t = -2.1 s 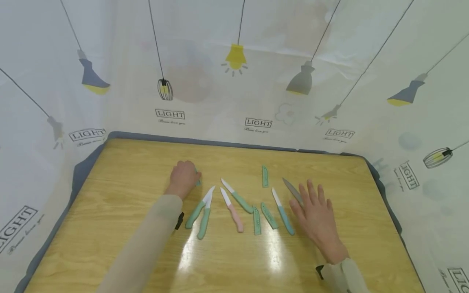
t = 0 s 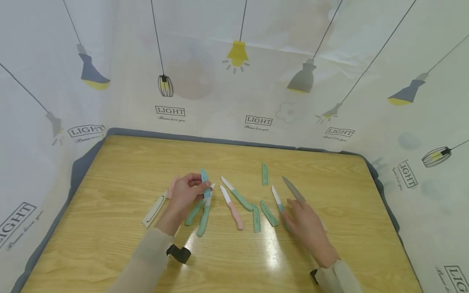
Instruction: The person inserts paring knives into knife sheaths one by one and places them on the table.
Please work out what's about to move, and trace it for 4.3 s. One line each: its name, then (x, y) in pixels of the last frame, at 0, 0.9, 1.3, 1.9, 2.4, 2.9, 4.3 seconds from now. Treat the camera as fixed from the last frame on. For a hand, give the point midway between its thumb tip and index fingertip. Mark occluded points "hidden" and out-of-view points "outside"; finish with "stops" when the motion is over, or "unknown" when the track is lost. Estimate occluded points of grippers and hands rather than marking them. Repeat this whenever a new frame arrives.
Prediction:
blue knife sheath: (206, 182) (210, 186) (212, 185) (216, 185) (220, 185) (222, 184) (228, 185)
blue-handled paring knife: (281, 208) (281, 208) (285, 210) (268, 212) (250, 214) (247, 215) (244, 212)
left hand: (211, 179) (213, 180) (215, 180) (219, 179) (223, 178) (225, 178) (232, 181)
right hand: (283, 204) (281, 210) (285, 213) (267, 209) (250, 212) (245, 211) (241, 207)

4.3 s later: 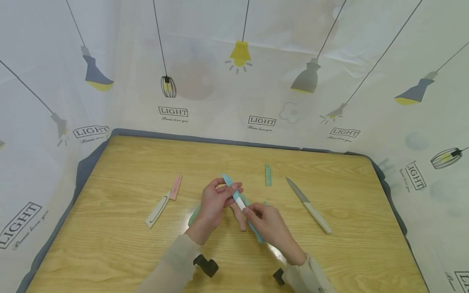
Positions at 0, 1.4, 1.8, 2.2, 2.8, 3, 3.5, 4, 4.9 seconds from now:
blue knife sheath: (231, 186) (234, 189) (234, 190) (235, 191) (273, 186) (291, 184) (316, 185) (325, 185) (323, 185)
blue-handled paring knife: (246, 213) (246, 213) (247, 210) (247, 212) (281, 205) (298, 202) (324, 202) (331, 202) (328, 201)
left hand: (235, 182) (237, 184) (238, 185) (238, 187) (227, 180) (218, 180) (204, 178) (193, 177) (172, 172)
right hand: (243, 208) (243, 205) (245, 208) (245, 209) (277, 205) (293, 202) (317, 200) (326, 201) (325, 198)

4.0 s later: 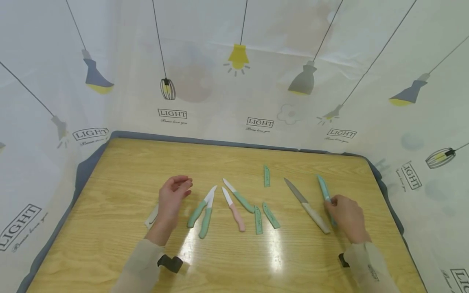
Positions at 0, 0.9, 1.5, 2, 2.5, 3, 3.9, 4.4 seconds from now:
pink knife sheath: (175, 189) (175, 189) (175, 189) (178, 184) (180, 180) (182, 175) (202, 187) (202, 190)
left hand: (192, 178) (171, 173) (182, 173) (180, 175) (181, 180) (193, 168) (204, 175) (205, 178)
right hand: (324, 201) (323, 198) (321, 198) (309, 203) (302, 203) (290, 201) (250, 207) (235, 205)

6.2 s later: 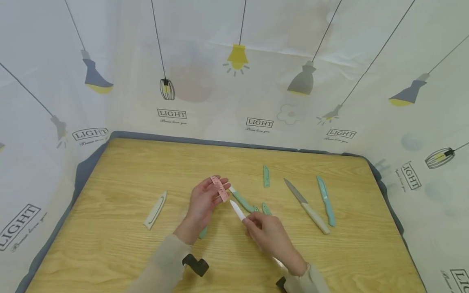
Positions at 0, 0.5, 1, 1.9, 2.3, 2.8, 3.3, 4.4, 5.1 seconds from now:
pink knife sheath: (220, 188) (225, 188) (227, 189) (230, 191) (232, 193) (235, 195) (233, 194) (237, 196) (295, 184)
pink-handled paring knife: (245, 221) (245, 220) (243, 220) (243, 217) (242, 216) (242, 213) (242, 214) (247, 213) (300, 202)
left hand: (222, 179) (226, 179) (228, 179) (232, 182) (234, 183) (238, 185) (234, 183) (236, 186) (212, 181)
right hand: (244, 218) (243, 218) (242, 217) (241, 215) (241, 215) (240, 210) (241, 212) (246, 211) (295, 199)

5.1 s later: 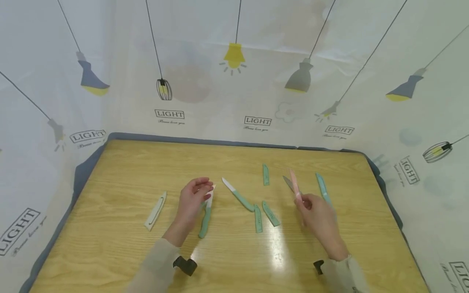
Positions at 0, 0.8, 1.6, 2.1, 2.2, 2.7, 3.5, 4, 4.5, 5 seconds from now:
pink knife sheath: (295, 181) (333, 186) stops
pink-handled paring knife: (299, 199) (339, 202) stops
green knife sheath: (266, 175) (266, 175) (266, 175) (266, 175) (266, 175) (266, 175) (266, 175) (265, 172) (265, 170) (245, 168)
left hand: (211, 181) (204, 181) (202, 181) (229, 175) (234, 175) (252, 174) (267, 172) (263, 172) (263, 175) (247, 166)
right hand: (295, 197) (332, 199) (333, 197) (326, 196) (323, 196) (308, 200) (302, 203) (300, 202) (299, 203) (293, 202)

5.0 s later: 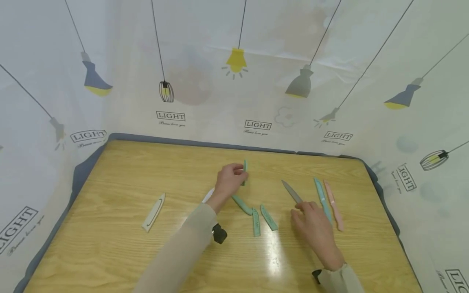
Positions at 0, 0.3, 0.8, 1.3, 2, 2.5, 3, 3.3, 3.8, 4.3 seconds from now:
green knife sheath: (245, 171) (231, 179) (216, 195) (205, 202) (201, 205) (202, 205) (205, 203) (208, 201) (214, 196) (217, 191)
green-handled paring knife: (237, 198) (237, 198) (237, 198) (237, 198) (232, 197) (235, 198) (240, 198) (245, 203) (251, 211) (250, 218)
left hand: (246, 169) (234, 176) (220, 190) (211, 196) (207, 199) (208, 199) (210, 197) (213, 194) (218, 190) (221, 186)
right hand: (292, 206) (287, 207) (273, 207) (249, 201) (237, 198) (237, 197) (241, 198) (247, 203) (252, 210) (252, 216)

